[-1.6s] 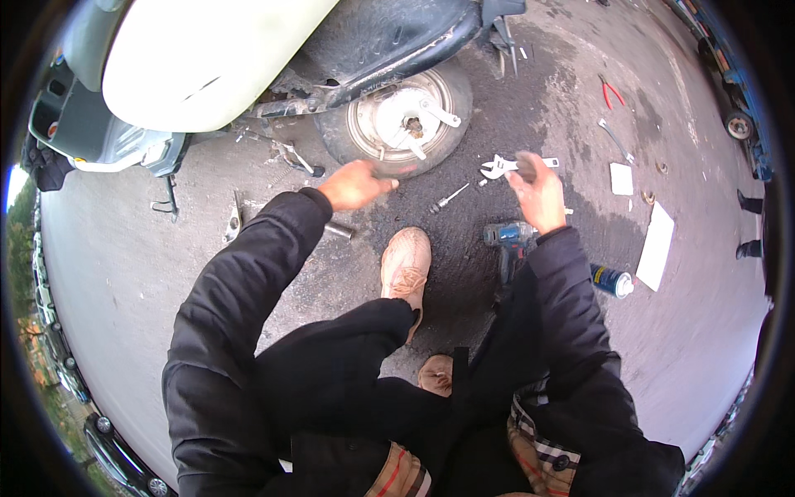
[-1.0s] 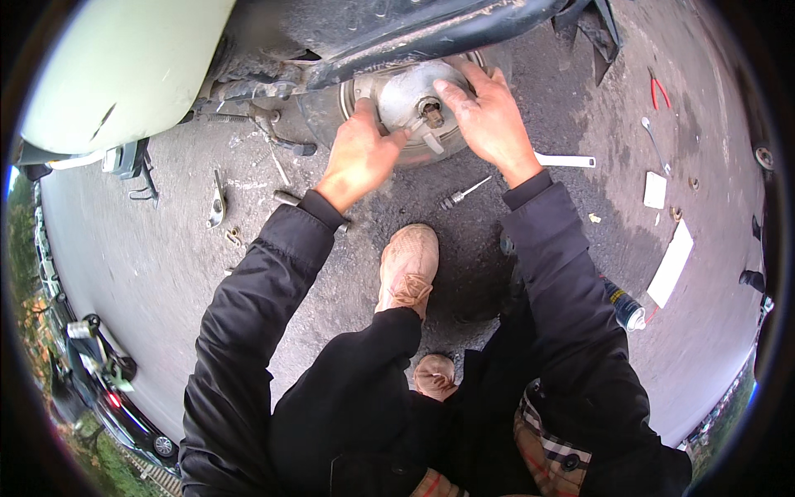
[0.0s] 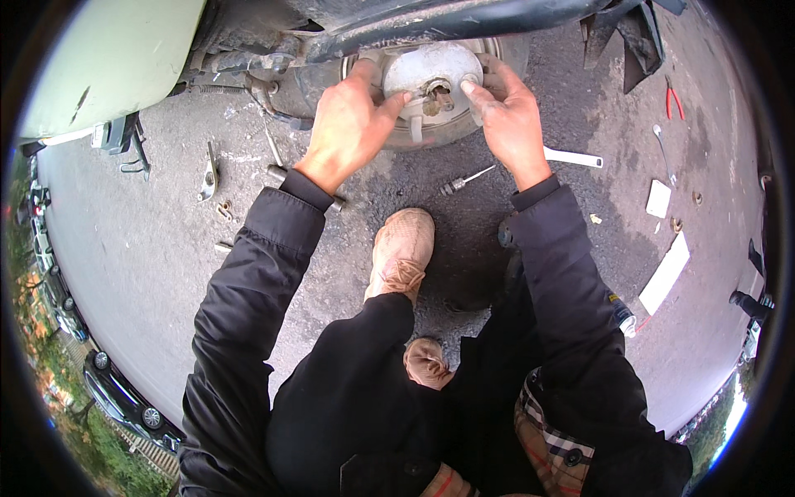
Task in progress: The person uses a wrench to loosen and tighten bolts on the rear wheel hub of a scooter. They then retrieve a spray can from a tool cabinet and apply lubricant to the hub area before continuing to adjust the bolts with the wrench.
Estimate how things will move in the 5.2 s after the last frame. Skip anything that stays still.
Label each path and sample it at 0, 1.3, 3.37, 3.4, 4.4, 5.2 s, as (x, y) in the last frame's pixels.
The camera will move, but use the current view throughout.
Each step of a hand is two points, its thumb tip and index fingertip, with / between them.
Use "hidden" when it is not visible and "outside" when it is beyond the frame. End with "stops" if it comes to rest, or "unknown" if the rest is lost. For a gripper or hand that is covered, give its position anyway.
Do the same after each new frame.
silver adjustable wrench: (555, 155) (511, 135) (470, 107) (471, 106) (480, 106) (472, 110)
left hand: (403, 98)/(375, 89) (431, 127)/(424, 138) (445, 131)/(443, 139) (446, 131)/(445, 139) (329, 82)/(311, 74) (312, 91)/(309, 78)
right hand: (467, 83)/(474, 61) (520, 153)/(524, 169) (464, 115)/(483, 130) (463, 115)/(483, 131) (469, 114)/(494, 130) (466, 121)/(483, 135)

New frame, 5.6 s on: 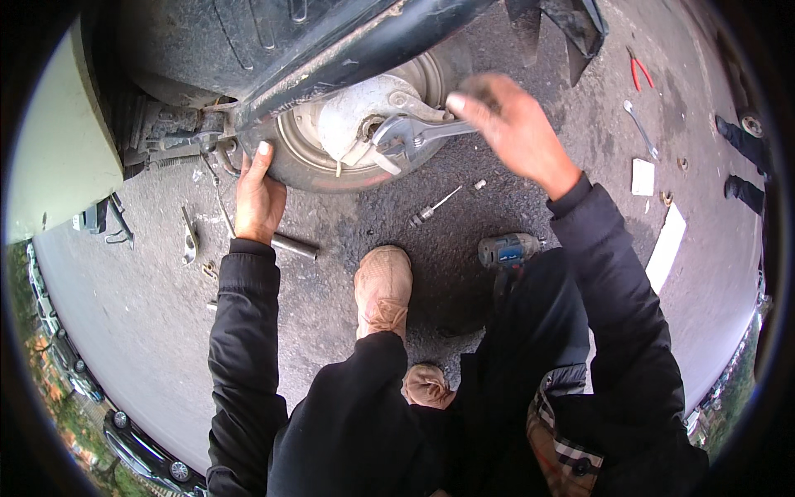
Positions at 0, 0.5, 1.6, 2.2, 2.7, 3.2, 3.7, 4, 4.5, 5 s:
silver adjustable wrench: (430, 132) (437, 124) (437, 124) (437, 124) (445, 112) (455, 135) (437, 128) (434, 128) stops
scooter wheel with black tire: (358, 112) (362, 120) (374, 110) (377, 97) stops
round silver brake hub plate with arms: (365, 117) (368, 125) (379, 110) (369, 106) (385, 104) (397, 102) (397, 102) (393, 104) stops
left hand: (256, 142)/(266, 126) (236, 135)/(265, 114) (262, 134)/(290, 116) (266, 138)/(289, 125) (420, 166)/(420, 157) (429, 138)/(432, 127) (407, 152)/(409, 153) (391, 158)/(387, 166) (408, 146)/(414, 146) (392, 155)/(392, 154)
right hand: (454, 101)/(470, 88) (465, 25)/(458, 27) (483, 10)/outside (478, 53)/(475, 21) (472, 115)/(472, 84) (472, 151)/(490, 142) (432, 146)/(455, 141) (431, 145)/(455, 137) (427, 145)/(448, 144) (425, 146)/(451, 146)

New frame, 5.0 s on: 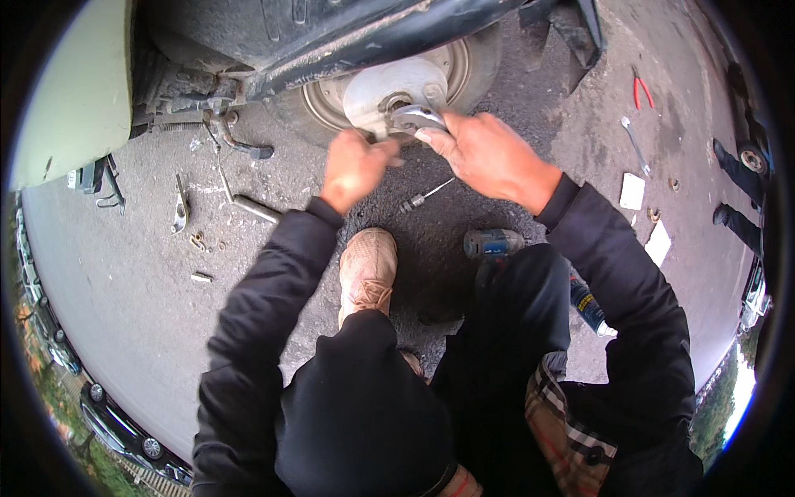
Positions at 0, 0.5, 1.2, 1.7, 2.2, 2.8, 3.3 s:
left hand: (391, 140)/(391, 140) (380, 141)/(370, 144) (401, 138)/(396, 141) (405, 136)/(409, 137) (417, 133)/(425, 137) (402, 141)/(404, 138) (388, 144)/(386, 137)

